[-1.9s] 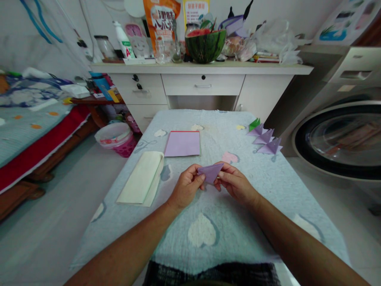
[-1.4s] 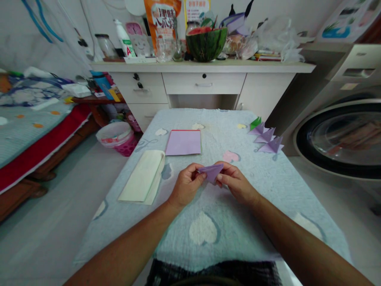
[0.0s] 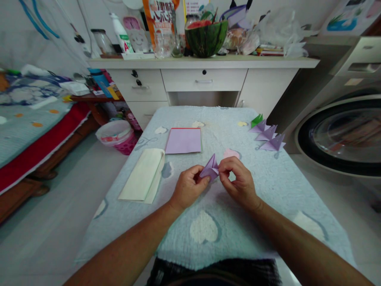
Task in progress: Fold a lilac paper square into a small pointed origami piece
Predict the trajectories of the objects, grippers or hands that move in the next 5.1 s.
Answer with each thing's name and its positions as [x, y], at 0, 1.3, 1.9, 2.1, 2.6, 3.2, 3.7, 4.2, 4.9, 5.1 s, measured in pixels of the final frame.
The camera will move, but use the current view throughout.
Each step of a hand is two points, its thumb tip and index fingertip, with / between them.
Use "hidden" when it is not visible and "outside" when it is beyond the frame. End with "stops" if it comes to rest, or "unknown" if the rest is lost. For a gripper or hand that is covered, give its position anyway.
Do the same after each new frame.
folded lilac origami paper: [211, 169] [206, 169] [208, 173] [211, 175] [209, 171] [210, 169] [213, 185] [213, 188] [213, 186] [212, 182]
left hand: [210, 177]/[209, 178] [206, 172]/[205, 169] [207, 171]/[205, 163] [208, 172]/[207, 172] [210, 175]/[209, 174] [206, 175]/[201, 168] [207, 178]/[211, 174] [203, 185]/[212, 183] [208, 180]/[206, 184] [205, 179]/[206, 176]
right hand: [222, 171]/[219, 174] [216, 177]/[216, 175] [215, 170]/[213, 165] [215, 169]/[214, 166] [213, 175]/[214, 164] [215, 171]/[218, 163] [214, 175]/[216, 173] [224, 181]/[214, 182] [218, 177]/[216, 178] [218, 177]/[216, 173]

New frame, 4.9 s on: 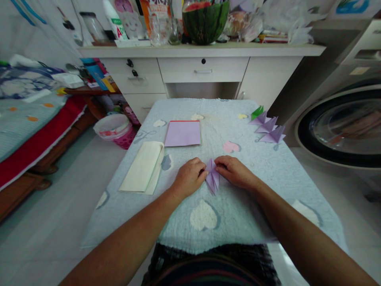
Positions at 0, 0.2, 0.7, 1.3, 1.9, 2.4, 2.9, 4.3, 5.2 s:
left hand: [207, 172]/[205, 176] [205, 171]/[205, 168] [207, 170]/[209, 172] [206, 172]/[208, 173] [205, 172]/[207, 174] [205, 170]/[208, 171] [208, 166]/[208, 169] [201, 177]/[210, 169] [206, 179]/[209, 171]
right hand: [217, 169]/[215, 170] [217, 168]/[215, 165] [211, 169]/[213, 169] [219, 167]/[219, 166] [219, 171]/[217, 168] [216, 168]/[214, 159] [216, 167]/[212, 161] [219, 171]/[211, 169] [217, 174]/[211, 171]

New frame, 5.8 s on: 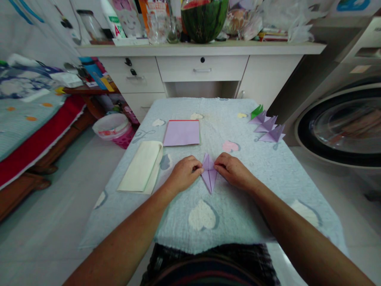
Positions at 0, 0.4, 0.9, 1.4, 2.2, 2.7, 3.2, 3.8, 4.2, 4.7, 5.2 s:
folded lilac origami paper: [209, 173] [209, 173] [208, 173] [208, 175] [208, 173] [208, 173] [208, 173] [207, 173] [208, 169] [212, 166] [214, 163]
left hand: [203, 170]/[202, 172] [203, 167]/[201, 170] [202, 168]/[201, 168] [205, 170]/[207, 168] [200, 169]/[206, 168] [200, 170]/[204, 169] [201, 170]/[200, 169] [205, 173]/[201, 167] [205, 168]/[200, 164] [202, 164]/[206, 163] [208, 171]/[206, 161]
right hand: [215, 167]/[213, 170] [215, 168]/[215, 170] [214, 167]/[215, 169] [210, 168]/[213, 167] [219, 168]/[215, 160] [215, 165]/[214, 168] [214, 168]/[215, 169] [213, 170]/[214, 167] [212, 167]/[215, 161] [215, 159]/[220, 157] [219, 158]/[222, 155]

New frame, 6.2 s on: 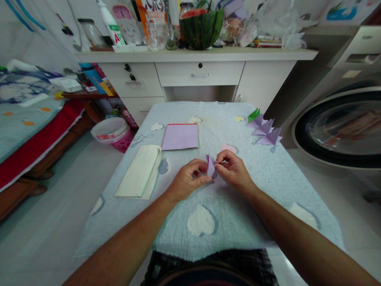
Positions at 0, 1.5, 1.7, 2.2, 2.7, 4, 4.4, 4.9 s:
left hand: [211, 178]/[210, 173] [207, 171]/[203, 174] [207, 171]/[203, 173] [210, 174]/[204, 174] [210, 175]/[204, 175] [209, 175]/[205, 174] [205, 172]/[203, 173] [209, 175]/[203, 153]
right hand: [214, 165]/[219, 163] [208, 172]/[209, 170] [207, 171]/[209, 170] [211, 170]/[211, 168] [212, 169]/[211, 168] [206, 180]/[212, 171] [210, 173]/[210, 171] [208, 173]/[209, 172]

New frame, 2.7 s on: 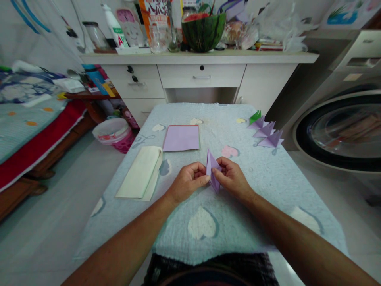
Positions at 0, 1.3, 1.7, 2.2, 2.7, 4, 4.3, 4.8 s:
left hand: [212, 177]/[205, 176] [211, 177]/[206, 176] [206, 174]/[204, 175] [210, 177]/[205, 155] [209, 177]/[206, 160] [211, 177]/[208, 177] [211, 179]/[208, 180] [212, 178]/[207, 180]
right hand: [213, 171]/[213, 170] [207, 182]/[213, 173] [212, 175]/[212, 173] [209, 175]/[210, 174] [210, 174]/[212, 172] [208, 173]/[209, 174] [209, 173]/[207, 172] [222, 160]/[222, 168]

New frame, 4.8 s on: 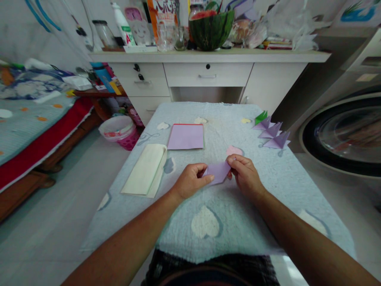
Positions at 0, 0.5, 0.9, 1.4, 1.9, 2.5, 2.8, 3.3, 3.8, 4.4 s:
folded lilac origami paper: [217, 172] [214, 173] [211, 170] [208, 171] [210, 171] [211, 174] [212, 175] [213, 180] stops
left hand: [216, 177]/[211, 180] [209, 178]/[211, 180] [211, 173]/[205, 160] [211, 170]/[210, 169] [214, 173]/[211, 174] [217, 175]/[213, 178] [219, 176]/[215, 178] [221, 181]/[215, 182] [219, 181]/[212, 183] [217, 176]/[214, 181]
right hand: [227, 160]/[227, 168] [216, 174]/[213, 166] [219, 167]/[220, 170] [215, 171]/[217, 167] [216, 170]/[219, 171] [214, 172]/[217, 173] [215, 171]/[221, 175] [218, 171]/[223, 177] [230, 162]/[230, 166] [218, 170]/[218, 174]

